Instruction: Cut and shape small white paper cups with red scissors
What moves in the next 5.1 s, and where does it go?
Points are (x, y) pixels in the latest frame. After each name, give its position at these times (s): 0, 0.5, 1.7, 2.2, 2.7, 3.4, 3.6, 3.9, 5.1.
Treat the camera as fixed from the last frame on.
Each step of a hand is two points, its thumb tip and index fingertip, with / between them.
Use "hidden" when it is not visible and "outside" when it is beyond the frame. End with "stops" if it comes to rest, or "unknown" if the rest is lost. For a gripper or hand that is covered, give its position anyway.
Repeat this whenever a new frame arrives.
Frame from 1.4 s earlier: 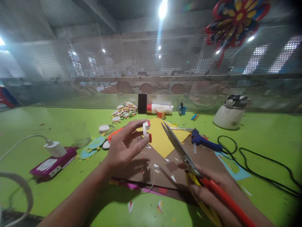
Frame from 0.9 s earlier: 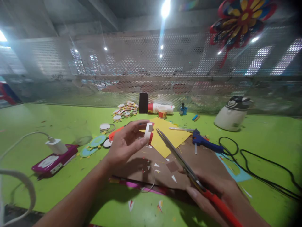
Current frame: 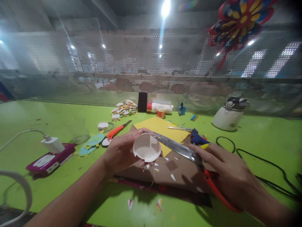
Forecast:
small white paper cup with red trim: (147, 147) (151, 150) (152, 152) (153, 152) (154, 154) (154, 153) (153, 153) (151, 154) (157, 154)
large scissors with red and yellow handles: (195, 158) (195, 155) (192, 156) (192, 158) (192, 158) (193, 158) (193, 158) (201, 161) (204, 160)
left hand: (141, 134)/(155, 140) (145, 137)/(153, 144) (146, 140)/(153, 145) (148, 140)/(154, 145) (149, 141)/(155, 148) (151, 139)/(155, 148) (150, 140)/(155, 147) (147, 139)/(159, 146) (155, 144)/(163, 148)
right hand: (201, 162)/(191, 147) (203, 160)/(192, 146) (203, 159)/(190, 150) (202, 164)/(192, 153) (202, 163)/(191, 153) (204, 164)/(192, 155) (204, 163)/(191, 153) (204, 168)/(192, 158) (200, 165)/(191, 154)

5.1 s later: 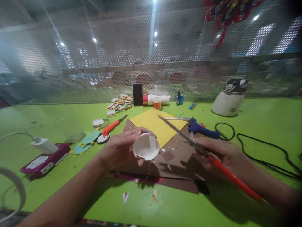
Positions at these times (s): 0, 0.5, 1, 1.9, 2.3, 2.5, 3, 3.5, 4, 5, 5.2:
small white paper cup with red trim: (146, 146) (159, 150) (158, 149) (159, 149) (159, 149) (159, 151) (161, 153) (151, 133) (129, 116) (135, 118) (134, 118)
large scissors with red and yellow handles: (200, 148) (181, 135) (180, 136) (179, 139) (174, 142) (180, 137) (181, 137) (181, 137) (168, 149) (172, 151) (172, 150)
left hand: (143, 136)/(154, 139) (158, 160)/(163, 140) (157, 159)/(164, 139) (158, 157)/(167, 141) (159, 157)/(165, 140) (163, 157)/(164, 143) (160, 161)/(167, 146) (153, 142)/(149, 123) (136, 127)/(127, 108) (138, 129)/(131, 108) (138, 129)/(131, 109)
right hand: (195, 154)/(185, 143) (176, 150)/(170, 133) unknown

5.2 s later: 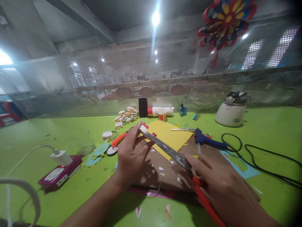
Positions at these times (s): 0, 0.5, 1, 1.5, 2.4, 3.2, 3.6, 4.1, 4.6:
small white paper cup with red trim: (146, 131) (147, 132) (147, 131) (147, 131) (147, 132) (148, 133) (149, 137) (148, 141) (145, 139)
large scissors with red and yellow handles: (182, 161) (183, 161) (183, 161) (184, 161) (186, 161) (186, 160) (189, 161) (193, 163) (193, 153)
left hand: (150, 141)/(143, 123) (152, 141)/(144, 123) (151, 141)/(144, 123) (151, 142)/(145, 123) (152, 141)/(146, 124) (151, 142)/(147, 123) (154, 144)/(151, 128) (153, 147)/(154, 134) (151, 146)/(151, 132)

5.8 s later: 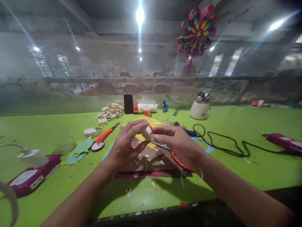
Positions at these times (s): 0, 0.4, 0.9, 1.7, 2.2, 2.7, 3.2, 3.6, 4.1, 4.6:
small white paper cup with red trim: (147, 132) (148, 133) (147, 133) (149, 134) (150, 134) (146, 132) (152, 139) (155, 144) (154, 147) (152, 148)
left hand: (146, 139)/(150, 124) (146, 140)/(150, 126) (145, 140)/(148, 125) (148, 143)/(150, 127) (147, 142)/(152, 127) (148, 140)/(147, 125) (152, 144)/(153, 131) (156, 147)/(156, 136) (155, 149)/(156, 140) (154, 149)/(154, 143)
right hand: (151, 136)/(148, 134) (151, 136)/(152, 136) (153, 138)/(155, 137) (153, 138)/(153, 135) (153, 137)/(155, 137) (156, 133)/(160, 137) (161, 130)/(161, 131) (160, 137)/(154, 139) (159, 139)/(156, 142) (160, 142)/(157, 147)

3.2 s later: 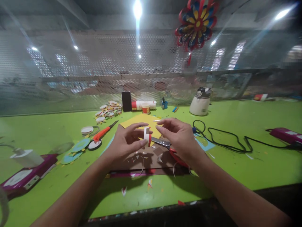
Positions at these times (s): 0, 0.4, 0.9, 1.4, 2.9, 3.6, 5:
small white paper cup with red trim: (147, 137) (150, 141) (150, 145) (148, 146) (147, 134) stops
left hand: (148, 141)/(149, 128) (151, 145)/(152, 134) (151, 146)/(153, 138) (150, 146)/(151, 140) (144, 141)/(150, 127) stops
right hand: (157, 126)/(157, 128) (155, 134)/(150, 136) (155, 136)/(153, 140) (155, 139)/(153, 144) (151, 137)/(154, 135) (151, 138)/(153, 136) (151, 140)/(154, 139)

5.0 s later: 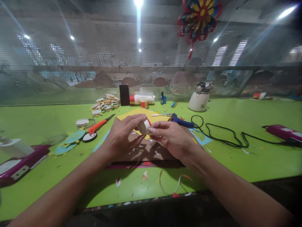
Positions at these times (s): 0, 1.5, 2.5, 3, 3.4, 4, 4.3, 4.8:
small white paper cup with red trim: (144, 127) (144, 127) (143, 126) (144, 128) (144, 130) (143, 133) (143, 134) (144, 135)
left hand: (140, 133)/(148, 118) (141, 136)/(146, 119) (142, 137)/(146, 119) (145, 136)/(146, 120) (147, 135)/(147, 124) (144, 136)/(147, 127) (146, 136)/(147, 129) (147, 137)/(148, 132)
right hand: (147, 131)/(151, 131) (148, 129)/(150, 128) (147, 129)/(152, 129) (154, 123)/(155, 123) (151, 121)/(149, 120) (153, 127)/(146, 131) (151, 128)/(146, 130) (151, 129)/(149, 134)

